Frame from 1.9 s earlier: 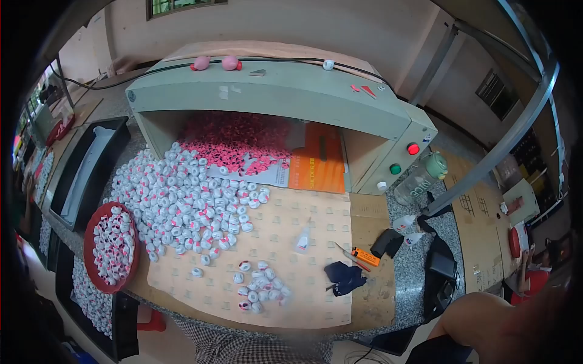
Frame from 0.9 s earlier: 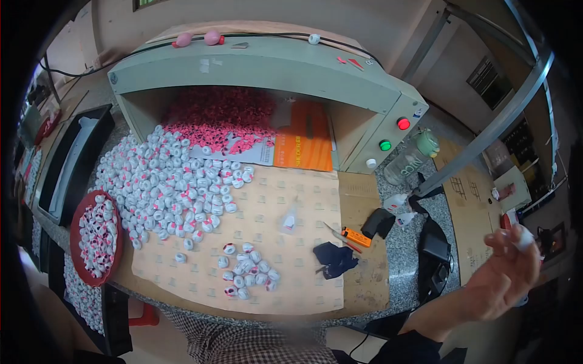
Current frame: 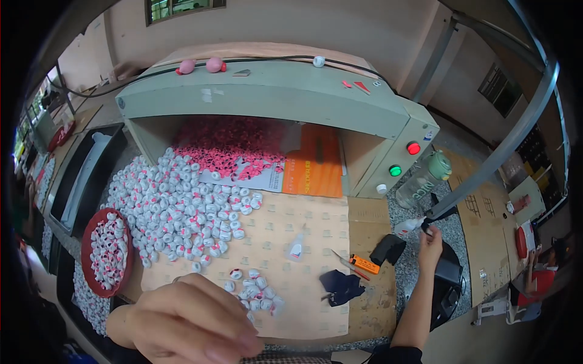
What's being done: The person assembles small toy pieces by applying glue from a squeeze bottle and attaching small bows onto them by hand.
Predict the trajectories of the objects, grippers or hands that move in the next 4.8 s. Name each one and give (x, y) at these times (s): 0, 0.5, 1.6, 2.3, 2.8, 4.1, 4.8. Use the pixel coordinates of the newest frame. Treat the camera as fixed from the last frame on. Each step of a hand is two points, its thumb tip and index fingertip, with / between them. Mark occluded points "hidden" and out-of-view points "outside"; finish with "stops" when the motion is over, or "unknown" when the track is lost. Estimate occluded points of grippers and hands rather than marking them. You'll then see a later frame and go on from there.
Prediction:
glue squeeze bottle: (296, 248) (296, 248) (296, 250) (299, 246) (268, 259) (276, 269) (277, 269)
white and pink toy piece: hidden hidden hidden (221, 261) (236, 258) stops
crumpled white tissue: (428, 232) (466, 317) hidden hidden hidden hidden hidden
left hand: outside/(222, 348) outside (250, 302)/(243, 273) (218, 266)/(226, 256) (231, 263)/(239, 249) (233, 267)/(241, 251) (234, 268)/(241, 252)
right hand: (425, 233)/(431, 227) outside (293, 256)/(303, 234) (293, 252)/(299, 233) (272, 267)/(275, 255) (278, 273)/(283, 262) (277, 273)/(284, 262)

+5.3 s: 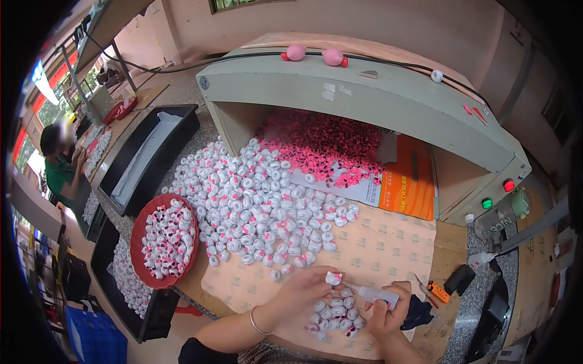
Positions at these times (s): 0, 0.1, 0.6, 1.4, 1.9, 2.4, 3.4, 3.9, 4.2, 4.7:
glue squeeze bottle: (378, 296) (379, 296) (375, 299) (374, 298) (372, 300) (387, 292) (383, 176) (343, 163) (358, 141) (339, 155)
right hand: (376, 301)/(382, 291) (376, 301)/(384, 291) (372, 303)/(383, 292) (370, 303)/(380, 292) (366, 306)/(379, 293) (387, 293)/(396, 282) (379, 182)/(386, 174) (346, 167)/(345, 154) (354, 150)/(353, 137) (339, 166)/(330, 153)

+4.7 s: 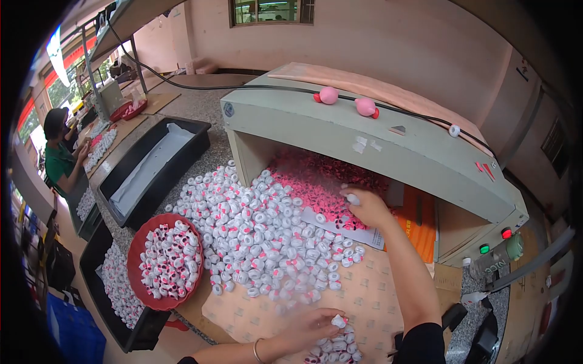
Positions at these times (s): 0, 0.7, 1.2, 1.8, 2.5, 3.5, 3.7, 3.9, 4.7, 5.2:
glue squeeze bottle: (353, 198) (385, 206) (391, 221) (400, 223) (381, 322) (379, 332) (374, 330) (369, 329) (364, 330) (371, 327)
small pink bow: hidden hidden hidden hidden (355, 318) (356, 327) (350, 329) (346, 326) hidden hidden
right hand: (351, 209)/(343, 196) (379, 216)/(373, 202) (389, 226)/(390, 218) (395, 226)/(400, 221) (359, 323)/(362, 317) (357, 333)/(361, 327) (352, 331)/(360, 323) (348, 331)/(356, 323) (345, 329)/(348, 321) (352, 330)/(354, 322)

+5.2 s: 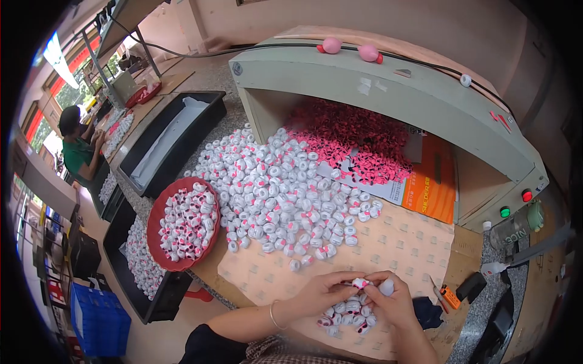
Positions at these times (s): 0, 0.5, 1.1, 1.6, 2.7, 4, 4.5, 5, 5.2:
glue squeeze bottle: (386, 287) (396, 272) (409, 276) (391, 290) hidden (389, 297) stops
white and pink toy piece: (360, 283) (338, 275) hidden hidden hidden hidden hidden hidden hidden
white and pink toy piece: (307, 260) (323, 264) (343, 269) (346, 272) stops
left hand: (354, 293)/(363, 273) (308, 268)/(315, 258) (336, 274)/(343, 261) (342, 281)/(349, 263) (343, 281)/(351, 263) (341, 281)/(347, 262) (342, 281)/(347, 261) (344, 283)/(350, 264) (345, 283)/(351, 264)
right hand: (366, 288)/(369, 280) (381, 277)/(385, 263) (398, 284)/(406, 264) (393, 295)/(397, 284) unknown

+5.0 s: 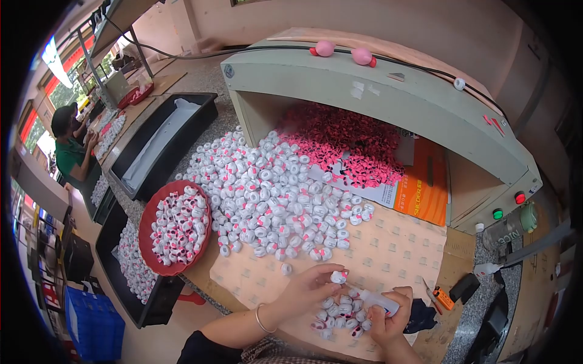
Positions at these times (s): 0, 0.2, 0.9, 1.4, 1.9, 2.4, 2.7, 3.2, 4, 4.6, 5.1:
glue squeeze bottle: (379, 302) (378, 302) (376, 303) (401, 289) (394, 193) (400, 184) (402, 238) (396, 292) (379, 286) (401, 296) (381, 300)
white and pink toy piece: (339, 277) (339, 277) (337, 276) (337, 275) (336, 276) (338, 279) (339, 280) (348, 293) (335, 284) (345, 286) (354, 292)
small pink bow: hidden hidden hidden hidden hidden hidden (377, 235) (369, 284) (372, 290) (374, 294) (359, 297)
left hand: (336, 286)/(342, 268) (337, 287)/(343, 268) (336, 286)/(342, 267) (335, 287)/(341, 267) (334, 287)/(339, 267) (334, 290)/(341, 268) (336, 291)/(345, 269) (344, 304)/(353, 284) (337, 297)/(345, 287) (342, 297)/(349, 279) (349, 302)/(359, 282)
right hand: (371, 307)/(386, 296) (370, 307)/(385, 296) (368, 308)/(383, 297) (396, 293)/(405, 281) (388, 194)/(392, 191) (391, 187)/(396, 181) (381, 242)/(378, 231) (376, 287)/(376, 281) (369, 288)/(369, 287) (381, 297)/(380, 295) (363, 301)/(365, 299)

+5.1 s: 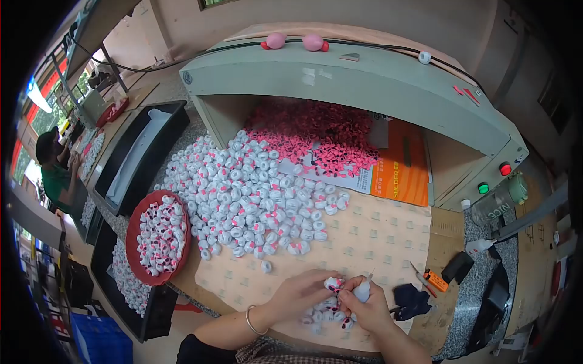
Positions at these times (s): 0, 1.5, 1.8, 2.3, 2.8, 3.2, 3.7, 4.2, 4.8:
glue squeeze bottle: (362, 290) (355, 288) (359, 288) (378, 272) (340, 277) (378, 278) (374, 286) (368, 293) (367, 291)
white and pink toy piece: (332, 284) (333, 280) (334, 281) (318, 266) hidden hidden hidden hidden hidden
white and pink toy piece: (266, 267) (266, 267) (266, 267) (267, 266) (295, 281) (335, 278) (322, 271) stops
left hand: (328, 295)/(336, 274) (325, 288)/(336, 272) (327, 290)/(337, 272) (270, 276)/(264, 261) (291, 289)/(295, 272) (328, 285)/(338, 269) (319, 280)/(326, 260) stops
right hand: (342, 293)/(344, 290) (334, 290)/(340, 280) (339, 287)/(343, 279) (367, 277)/(376, 257) (339, 282)/(344, 258) (371, 283)/(380, 260) (373, 290)/(379, 279) (364, 297)/(373, 286) (360, 297)/(372, 285)

